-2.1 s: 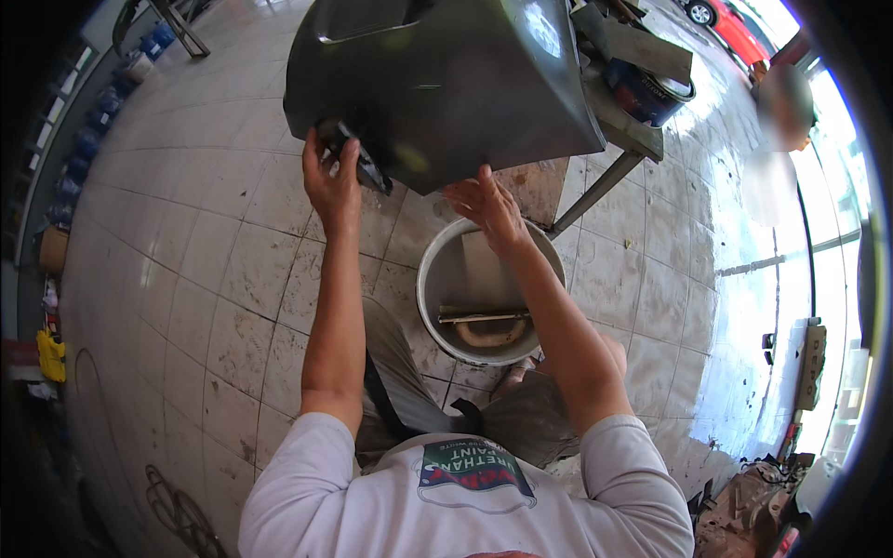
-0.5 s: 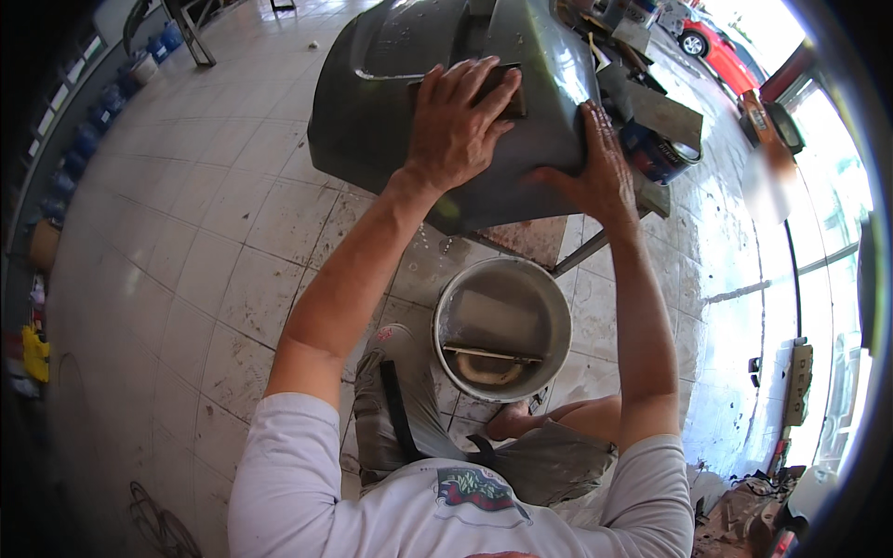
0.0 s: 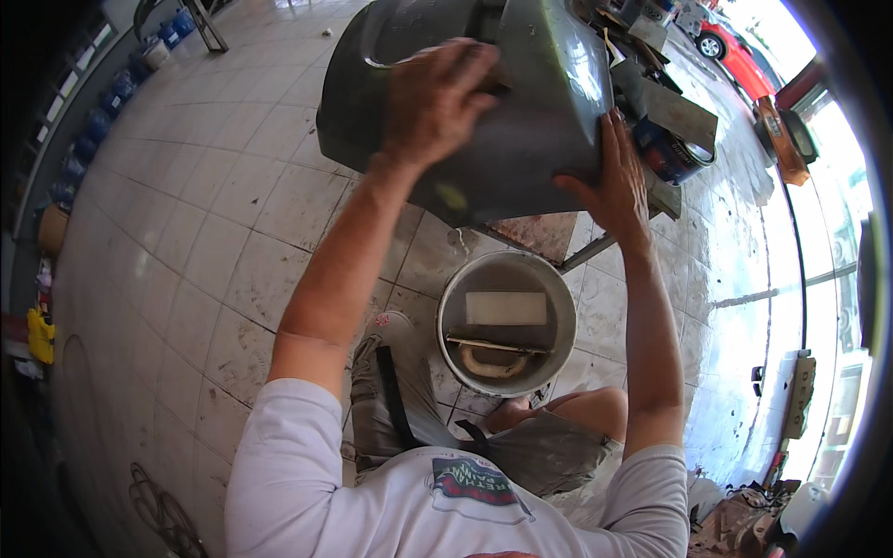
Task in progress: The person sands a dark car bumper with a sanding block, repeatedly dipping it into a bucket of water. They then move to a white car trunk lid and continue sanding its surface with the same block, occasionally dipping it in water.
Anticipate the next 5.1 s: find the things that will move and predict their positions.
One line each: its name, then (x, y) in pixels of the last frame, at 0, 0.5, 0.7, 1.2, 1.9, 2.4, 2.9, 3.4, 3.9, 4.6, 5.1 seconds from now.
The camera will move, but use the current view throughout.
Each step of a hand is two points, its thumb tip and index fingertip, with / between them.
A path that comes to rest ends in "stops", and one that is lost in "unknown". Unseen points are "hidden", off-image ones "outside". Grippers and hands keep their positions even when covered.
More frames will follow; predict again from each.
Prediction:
black sanding block: (453, 77) (358, 79) (421, 79) (356, 65) (381, 68) (480, 51) (425, 72) (449, 72) (513, 34) (504, 76) (514, 22)
left hand: (468, 95)/(459, 51) (407, 72)/(381, 50) (441, 83)/(419, 48) (384, 86)/(373, 52) (422, 77)/(408, 36) (497, 92)/(507, 44) (446, 86)/(422, 54) (454, 75)/(432, 39) (530, 56)/(532, 18) (508, 94)/(522, 54) (524, 61)/(531, 26)
right hand: (553, 178)/(607, 110) (563, 189)/(613, 119) (566, 191)/(615, 119) (567, 193)/(614, 118) (567, 193)/(612, 118) (563, 195)/(607, 121) (559, 190)/(616, 135) (529, 318)/(532, 285) (479, 335)/(483, 324) (496, 277)/(502, 291) (551, 203)/(570, 151)

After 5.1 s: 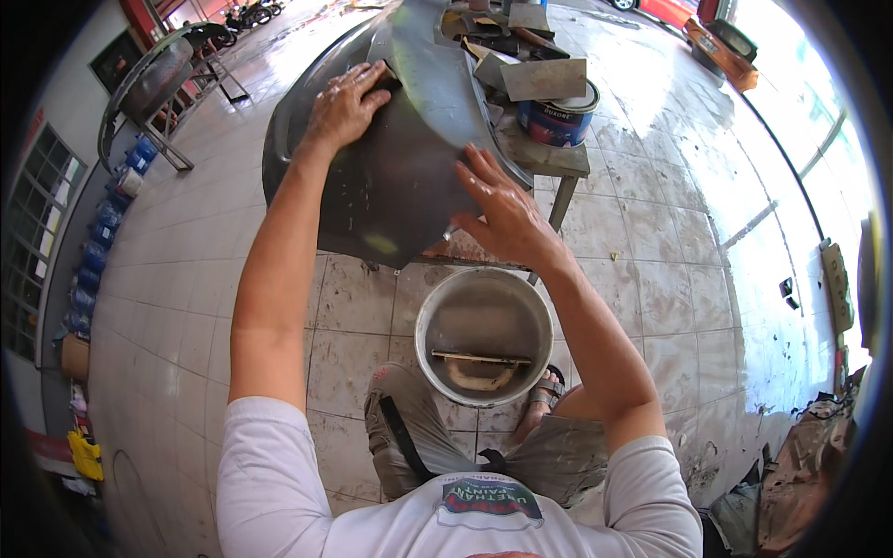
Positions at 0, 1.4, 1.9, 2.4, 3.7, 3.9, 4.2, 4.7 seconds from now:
black sanding block: (374, 80) (386, 85) (374, 69) (377, 67) (393, 112) (397, 119) (388, 128) (415, 511)
left hand: (395, 107)/(390, 75) (401, 100)/(401, 67) (396, 93)/(397, 60) (393, 92)/(392, 58) (413, 129)/(392, 92) (422, 136)/(398, 97) (417, 140)/(388, 112) (445, 486)/(409, 475)
right hand: (456, 216)/(456, 165) (499, 255)/(502, 191) (502, 254)/(500, 194) (515, 246)/(507, 196) (690, 209)/(694, 191) (731, 360)/(733, 337) (711, 459)/(701, 472) (833, 338)/(814, 387)

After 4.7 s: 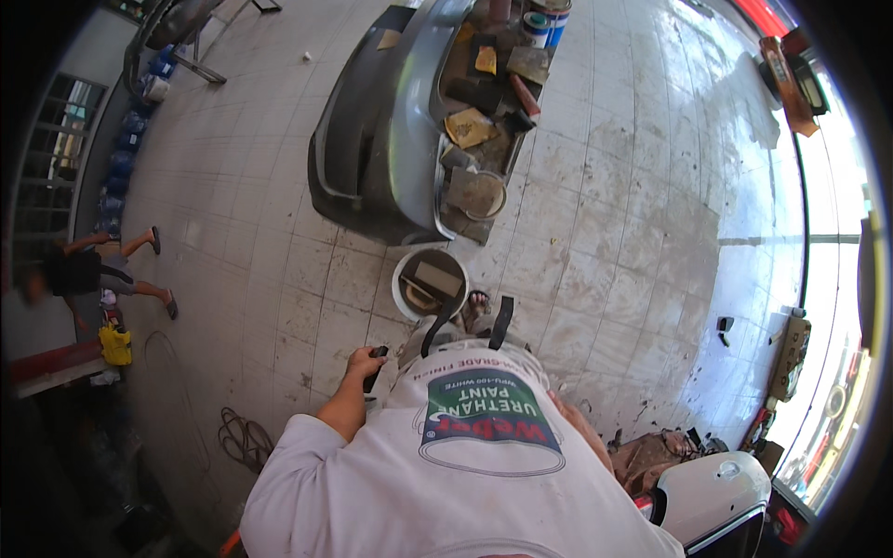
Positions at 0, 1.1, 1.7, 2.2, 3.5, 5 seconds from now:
black sanding block: (374, 368) (445, 372) (509, 392) (564, 398) (559, 398) (418, 413)
left hand: (387, 360)/(375, 351) (445, 356)/(423, 360) (505, 375)/(483, 389) (556, 384)/(544, 399) (550, 383)/(540, 396) (418, 399)/(406, 400)
right hand: (544, 395)/(541, 406) (521, 157)/(531, 156) (476, 118)/(487, 90) (477, 117)/(491, 92) (482, 123)/(494, 95) (608, 309)/(614, 299)

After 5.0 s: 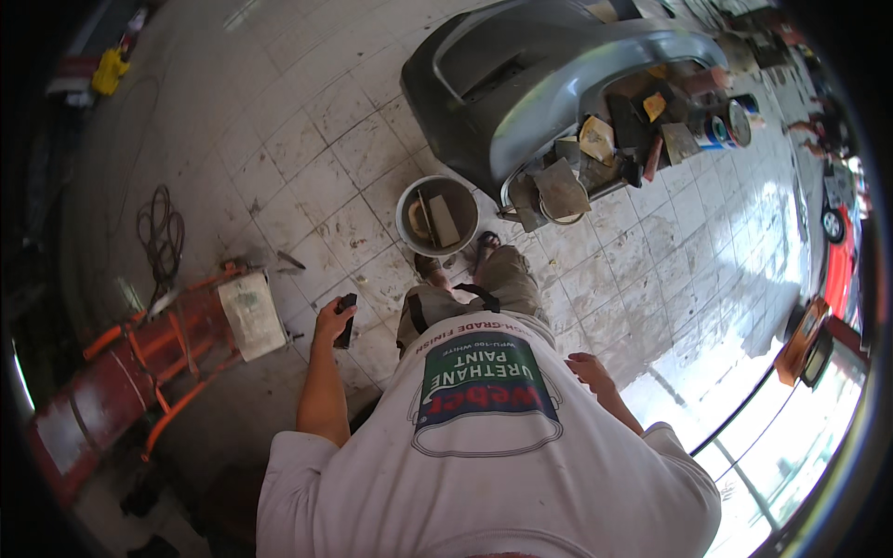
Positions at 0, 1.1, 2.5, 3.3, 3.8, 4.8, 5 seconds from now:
black sanding block: (345, 319) (337, 155) (364, 154) (418, 204) (458, 231) (499, 329) (533, 346)
left hand: (354, 308)/(341, 299) (336, 167)/(343, 151) (383, 177)/(394, 145) (430, 227)/(444, 196) (467, 254)/(475, 229) (506, 344)/(513, 320) (539, 360)/(544, 338)
right hand: (564, 362)/(571, 356) (467, 451)/(475, 475) (441, 529)/(435, 548) (437, 522)/(436, 542) (430, 522)/(430, 543) outside outside

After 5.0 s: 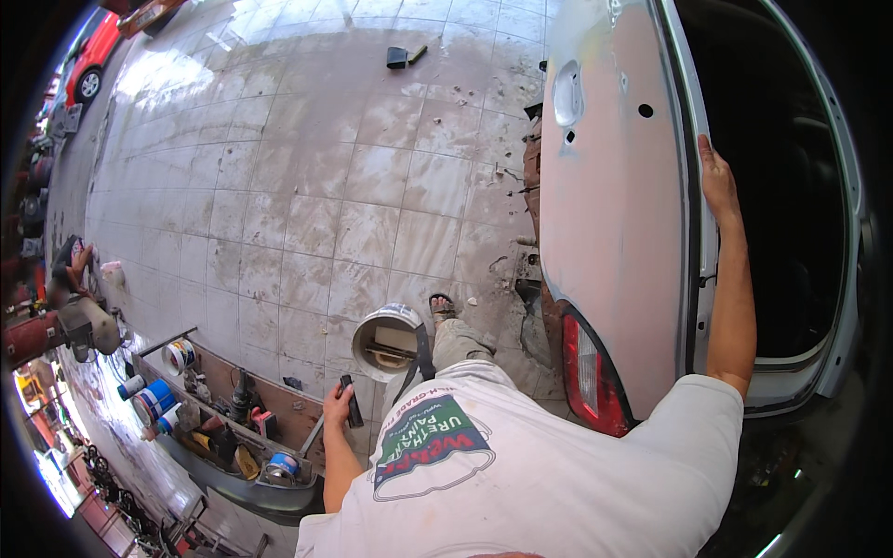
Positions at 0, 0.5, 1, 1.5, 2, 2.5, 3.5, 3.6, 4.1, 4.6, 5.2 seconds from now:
black sanding block: (350, 400) (347, 351) (339, 257) (429, 150) (426, 155) (545, 26) outside outside (630, 4) outside outside
left hand: (352, 386)/(342, 383) (351, 336)/(341, 331) (342, 238)/(343, 245) (449, 146)/(433, 142) (428, 139)/(431, 156) (548, 8)/(558, 21) outside outside (637, 2)/outside (633, 3)/outside outside
right hand: (702, 135)/(700, 143) (691, 112)/(702, 119) (686, 56)/(708, 69) (773, 68)/(786, 107) (754, 67)/(773, 111) (677, 17)/(696, 45) (669, 9)/(677, 37) (668, 10)/(677, 38) (667, 4)/(672, 34) (667, 8)/(673, 40) (670, 10)/(674, 41)

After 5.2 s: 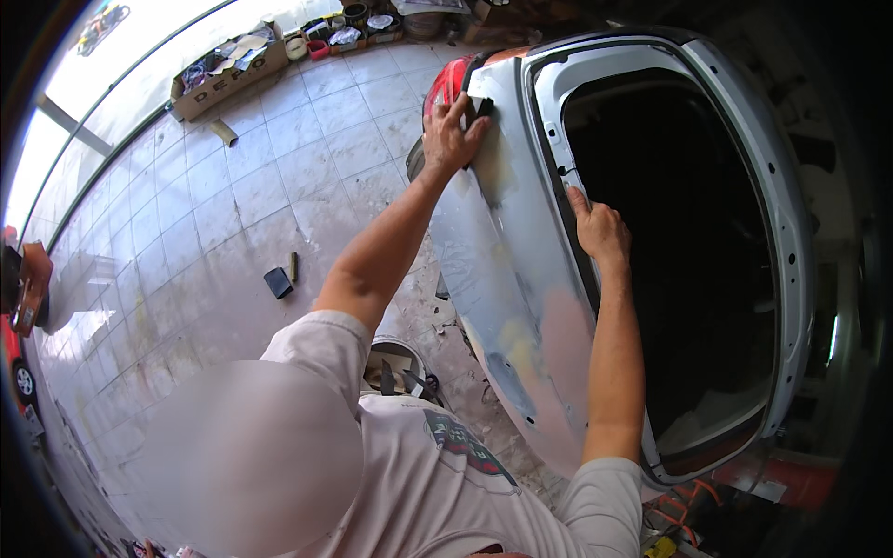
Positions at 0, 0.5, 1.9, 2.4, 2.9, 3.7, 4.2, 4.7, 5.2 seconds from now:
black sanding block: (472, 113) (471, 103) hidden hidden hidden (522, 219) (470, 148) (493, 98) (450, 77)

